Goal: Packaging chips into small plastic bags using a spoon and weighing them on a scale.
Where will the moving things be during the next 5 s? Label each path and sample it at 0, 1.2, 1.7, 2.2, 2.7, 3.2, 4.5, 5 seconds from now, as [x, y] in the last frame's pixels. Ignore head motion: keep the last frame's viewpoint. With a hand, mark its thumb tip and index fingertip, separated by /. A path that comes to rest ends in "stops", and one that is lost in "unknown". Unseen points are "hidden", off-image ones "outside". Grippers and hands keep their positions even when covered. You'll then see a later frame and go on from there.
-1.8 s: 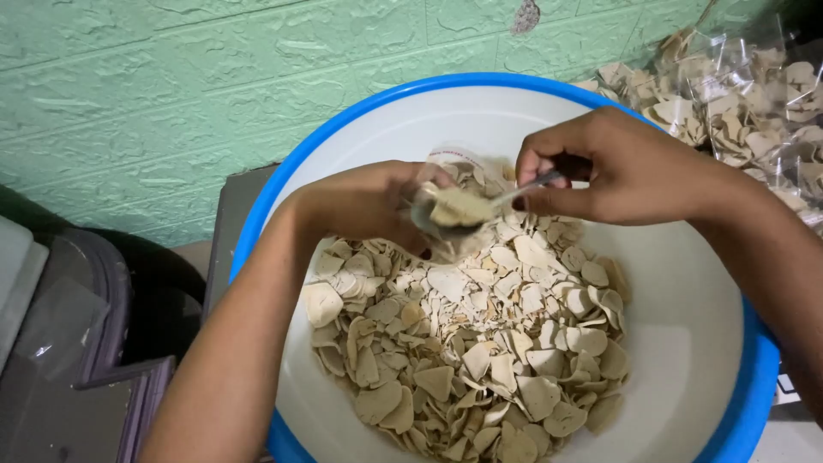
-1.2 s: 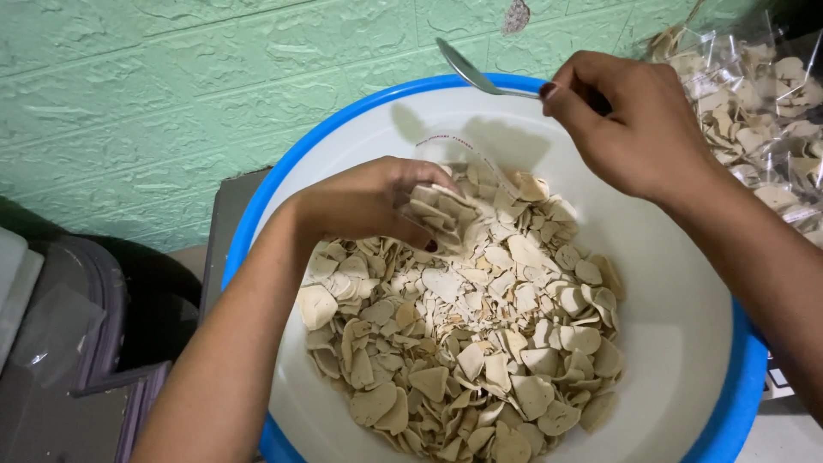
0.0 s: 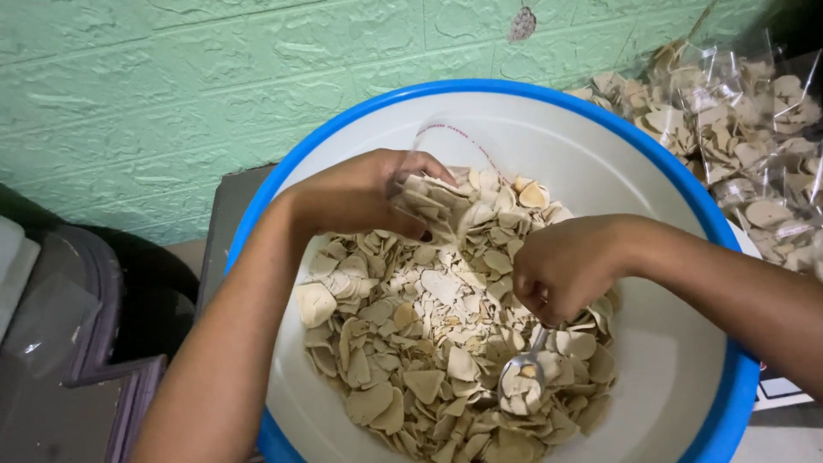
metal spoon: [534, 352] [471, 166] [476, 11] [588, 3] [576, 72] [650, 45] [465, 252] [447, 300]
small clear plastic bag of chips: [440, 193] [446, 183] [443, 155] [458, 82] [455, 127] [465, 109] [476, 131] [462, 118]
left hand: [425, 239]/[450, 197] [435, 230]/[458, 178] [446, 213]/[457, 163] [477, 127]/[456, 73] [484, 187]/[469, 111] [483, 163]/[475, 108] [484, 195]/[481, 128] [482, 177]/[469, 117]
right hand: [548, 318]/[556, 317] [511, 160]/[514, 178] [498, 73]/[527, 79] [521, 27]/[533, 77] [490, 84]/[493, 98] [538, 29]/[502, 73] [478, 228]/[501, 239] [460, 279]/[457, 293]

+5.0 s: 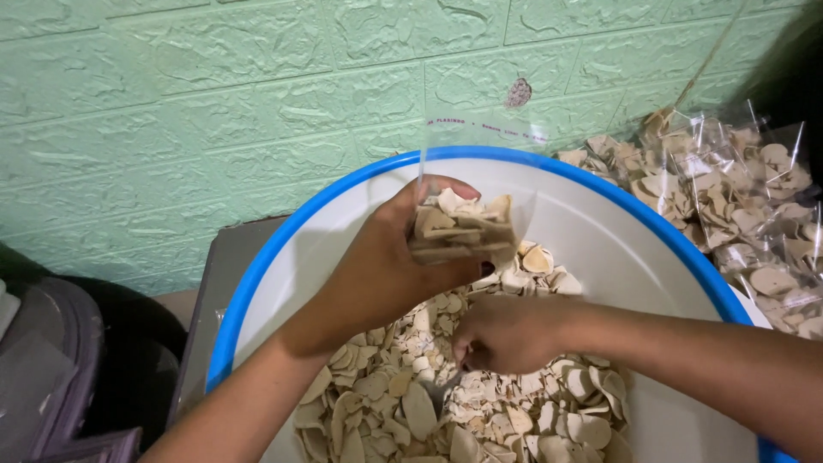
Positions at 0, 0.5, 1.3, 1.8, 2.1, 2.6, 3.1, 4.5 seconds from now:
metal spoon: [450, 383] [460, 318] [513, 173] [495, 132] [485, 78] [476, 68] [417, 148] hidden
small clear plastic bag of chips: [468, 212] [420, 176] [444, 219] [441, 197] [454, 154] [430, 133] [476, 155] [468, 137]
left hand: [489, 274]/[475, 209] [444, 225]/[425, 168] [462, 275]/[447, 207] [471, 241]/[447, 191] [492, 190]/[444, 137] [474, 171]/[425, 137] [509, 220]/[465, 157] [502, 202]/[474, 141]
right hand: [463, 362]/[460, 375] [479, 279]/[486, 297] [529, 161]/[549, 173] [535, 141]/[547, 150] [528, 113]/[524, 123] [506, 114]/[498, 126] [503, 164]/[498, 171] [485, 227]/[495, 224]

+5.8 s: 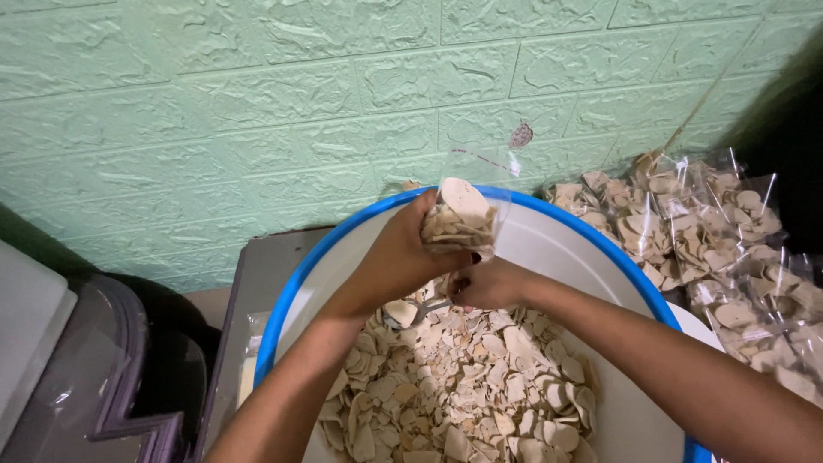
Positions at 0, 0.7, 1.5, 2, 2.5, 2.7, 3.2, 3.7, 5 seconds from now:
metal spoon: [430, 306] [471, 236] [476, 271] [466, 296] [438, 333] [434, 335] [432, 322] [428, 322] [423, 329]
small clear plastic bag of chips: [463, 212] [419, 198] [430, 205] [443, 207] stops
left hand: [479, 264]/[467, 211] [432, 249]/[422, 201] [453, 256]/[442, 211] stops
right hand: [452, 304]/[458, 307] [499, 217]/[516, 234] [508, 261]/[514, 257] [489, 286]/[497, 285] [457, 324]/[467, 325] [454, 325]/[461, 328] [452, 315]/[458, 319] [449, 319]/[453, 322] [438, 323]/[440, 321]

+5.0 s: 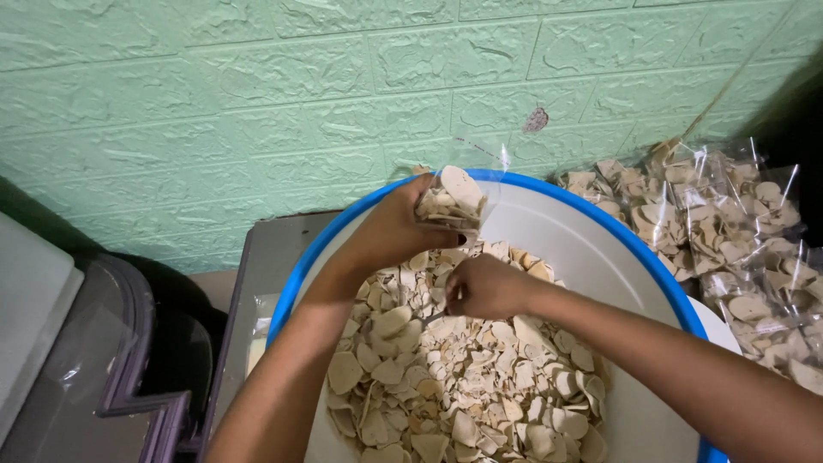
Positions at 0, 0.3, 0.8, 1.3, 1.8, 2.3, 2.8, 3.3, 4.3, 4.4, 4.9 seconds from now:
metal spoon: [431, 316] [451, 307] [468, 281] [510, 184] [525, 114] [438, 277] [428, 275] [425, 295] [457, 278] [465, 265] [528, 194]
small clear plastic bag of chips: [455, 195] [453, 195] [436, 198] [441, 214] [453, 203] [461, 210] [462, 207] [456, 199] [437, 173] [430, 172] [433, 191]
left hand: [469, 248]/[461, 195] [467, 244]/[457, 194] [445, 244]/[441, 194] [443, 259]/[454, 221] [471, 252]/[474, 200] [477, 254]/[473, 208] [476, 250]/[473, 207] [472, 244]/[470, 199] [458, 217]/[447, 178] [452, 211]/[438, 174] [445, 226]/[437, 196]
right hand: [447, 311]/[449, 309] [467, 295]/[478, 295] [486, 263]/[500, 264] [529, 175]/[552, 184] [557, 127]/[574, 134] [456, 268]/[488, 261] [448, 267]/[475, 267] [447, 291]/[462, 298] [470, 264]/[480, 264] [481, 248]/[491, 246] [558, 167]/[593, 200]

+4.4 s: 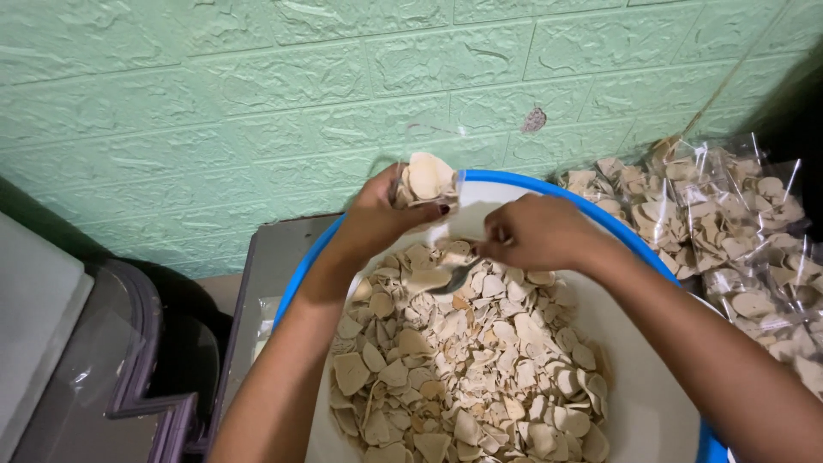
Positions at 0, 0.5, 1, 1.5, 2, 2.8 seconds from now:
metal spoon: [465, 269] [526, 197] [507, 156] [512, 112] [494, 177] [499, 180]
small clear plastic bag of chips: [427, 177] [432, 195] [454, 207] [450, 182] [447, 205] [432, 199]
left hand: [450, 216]/[436, 179] [444, 231]/[436, 200] [458, 253]/[462, 215] [472, 224]/[455, 178] [474, 243]/[470, 200] [444, 235]/[440, 203]
right hand: [481, 252]/[491, 249] [555, 169]/[591, 202] [531, 154]/[551, 155] [548, 135]/[553, 145] [525, 177]/[547, 180] [540, 181]/[554, 182]

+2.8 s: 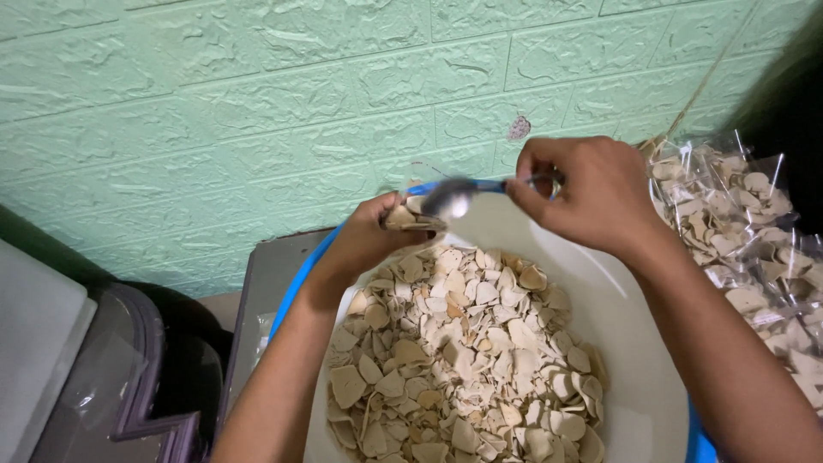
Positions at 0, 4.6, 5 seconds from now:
metal spoon: [478, 189] hidden outside
small clear plastic bag of chips: [418, 210] [703, 313] [703, 242]
right hand: [518, 188]/[532, 189] [747, 325]/[735, 315] [774, 252]/[770, 241]

